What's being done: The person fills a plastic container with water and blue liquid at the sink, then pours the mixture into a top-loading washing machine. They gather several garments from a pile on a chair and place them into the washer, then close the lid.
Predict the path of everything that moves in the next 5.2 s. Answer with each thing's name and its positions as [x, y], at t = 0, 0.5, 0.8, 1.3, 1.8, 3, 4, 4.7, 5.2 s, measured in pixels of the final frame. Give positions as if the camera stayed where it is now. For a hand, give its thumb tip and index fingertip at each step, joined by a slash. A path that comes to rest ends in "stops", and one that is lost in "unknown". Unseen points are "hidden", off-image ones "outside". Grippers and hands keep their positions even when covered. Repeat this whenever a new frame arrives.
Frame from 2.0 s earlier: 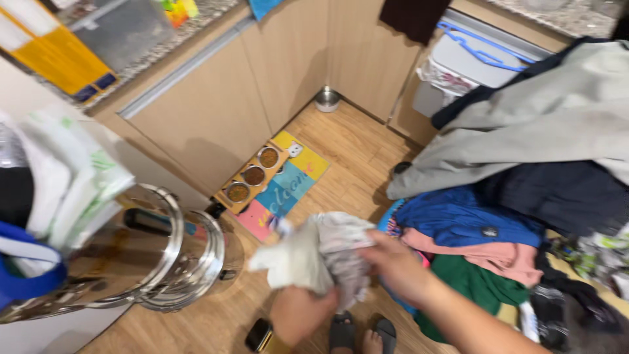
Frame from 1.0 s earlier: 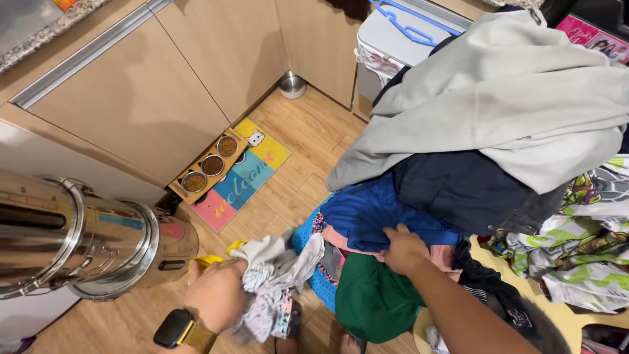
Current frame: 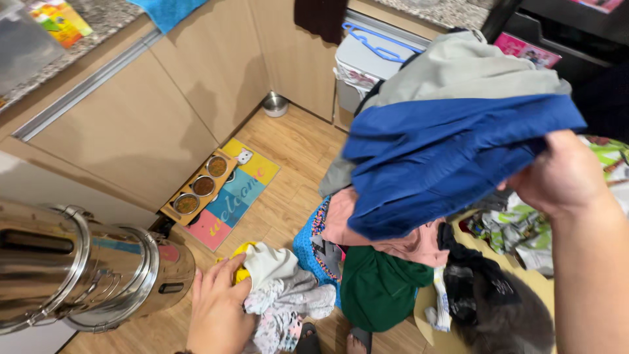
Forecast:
blue shorts: [447, 157] [540, 268] [487, 284] [481, 279] stops
pink garment: [383, 236] [383, 236] [383, 236] [376, 206] [351, 192] [261, 250] hidden [84, 294] [135, 279]
dark green garment: [381, 285] [381, 285] [381, 285] [381, 285] [381, 285] [351, 249] [139, 266] [172, 257] [212, 255]
white leopard-print garment: [287, 310] [284, 298] [286, 290] [299, 277] [315, 291] [304, 320] [238, 331] [185, 316] [218, 315]
cream and yellow garment: [265, 262] [273, 246] [277, 240] [288, 230] [296, 236] hidden hidden hidden hidden
blue garment with grey band: hidden hidden hidden hidden hidden [361, 183] [361, 183] [354, 206] [360, 238]
left hand: [247, 313]/[252, 280] [252, 294]/[261, 266] [257, 285]/[267, 258] [271, 276]/[281, 250] [300, 278]/[308, 272] [283, 314]/[292, 303] [199, 301]/[198, 281] [125, 325]/[114, 308] [169, 321]/[158, 305]
right hand: [533, 107]/[497, 111] [597, 234]/[574, 232] [505, 280]/[559, 281] [404, 255]/[411, 253] [330, 270]/[334, 265] [308, 294]/[302, 278] [370, 270]/[398, 255] [355, 245]/[366, 231] [376, 253]/[387, 258]

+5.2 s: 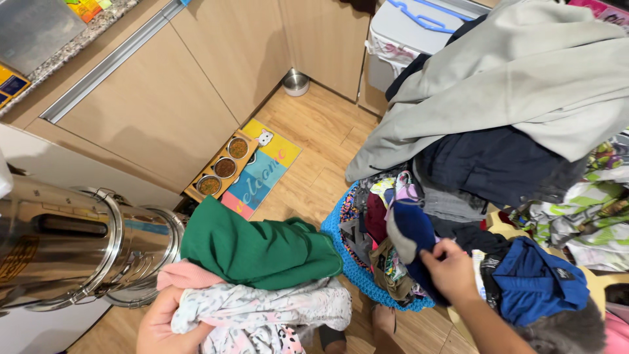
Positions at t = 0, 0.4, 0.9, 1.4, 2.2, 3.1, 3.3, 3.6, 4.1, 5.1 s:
pink garment: [185, 276] [200, 258] [198, 250] [143, 285] outside hidden hidden hidden outside outside
dark green garment: [258, 251] [269, 242] [217, 259] outside hidden hidden hidden hidden hidden hidden
white leopard-print garment: [263, 313] [265, 303] [259, 302] outside outside hidden hidden hidden outside outside
blue garment with grey band: [413, 238] [443, 268] [418, 237] [370, 250] hidden hidden hidden hidden hidden hidden
left hand: [216, 317]/[204, 301] [228, 301]/[218, 285] [228, 288]/[219, 270] [165, 336]/[158, 308] outside unknown
right hand: [423, 253]/[435, 259] [467, 246]/[480, 237] [431, 286]/[445, 263] [240, 315]/[203, 269] outside outside outside outside outside outside

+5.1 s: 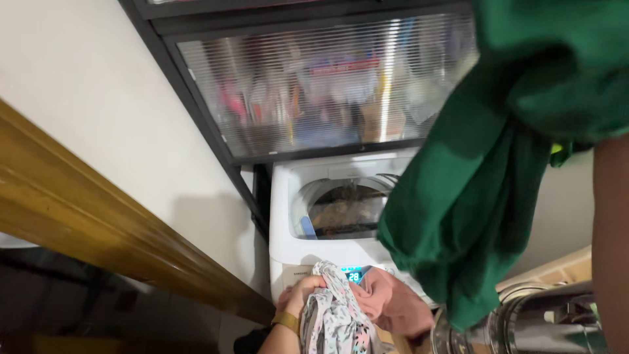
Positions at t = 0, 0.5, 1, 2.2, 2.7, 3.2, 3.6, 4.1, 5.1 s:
pink garment: [391, 303] [367, 298] [350, 296] [321, 280] [339, 280] [450, 236] [455, 238] [375, 218] [330, 221]
dark green garment: [486, 167] [413, 221] [484, 233] [321, 203] stops
white leopard-print garment: [334, 315] [322, 306] [312, 304] [293, 283] [297, 277] [296, 270] [294, 272] [298, 270] [511, 217]
cream and yellow garment: hidden hidden hidden hidden hidden [321, 214] hidden hidden [301, 255]
washing machine lid: [339, 206] [339, 206] [352, 200] [386, 175] [382, 172] [378, 166] [372, 169] [379, 170] [375, 163]
left hand: [325, 279]/[334, 280] [311, 286]/[327, 264] [304, 293]/[321, 258] [302, 239]/[319, 193] [302, 224]/[315, 196] [290, 207]/[302, 185] [288, 209]/[302, 187] [288, 205]/[300, 187] [293, 189]/[307, 179]
right hand: [430, 200]/[427, 172] [399, 261]/[432, 216] [508, 255]/[518, 227] [366, 255]/[366, 217] [352, 274]/[341, 265] [509, 233]/[480, 220] [482, 209]/[458, 188] [340, 239]/[341, 223] [446, 256]/[433, 255]

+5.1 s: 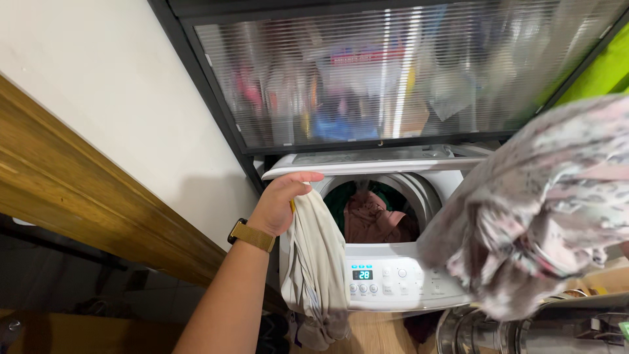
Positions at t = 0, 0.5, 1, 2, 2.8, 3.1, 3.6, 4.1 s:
white leopard-print garment: [531, 216] [391, 211] [370, 227] [370, 227] hidden hidden hidden hidden
cream and yellow garment: [316, 256] [316, 253] [314, 255] [392, 179] [342, 212] stops
small grey garment: [324, 329] [322, 325] [317, 318] [379, 271] [399, 254] [389, 228] [381, 210] [381, 210]
washing machine lid: [388, 162] [392, 164] [393, 168] [381, 170] [392, 174] [396, 176] [396, 186] [369, 207]
left hand: [305, 189]/[320, 179] [304, 189]/[319, 181] [305, 192]/[319, 185] [289, 183]/[312, 187] [294, 185]/[318, 193] [300, 185]/[323, 195] [305, 206]/[325, 212] [315, 270]/[320, 270]
right hand: [460, 256]/[446, 255] [384, 241]/[395, 205] [422, 257]/[446, 233] [408, 224]/[403, 194] [399, 296]/[419, 249] [410, 211]/[422, 204] [390, 264]/[397, 253] [382, 261]/[378, 271]

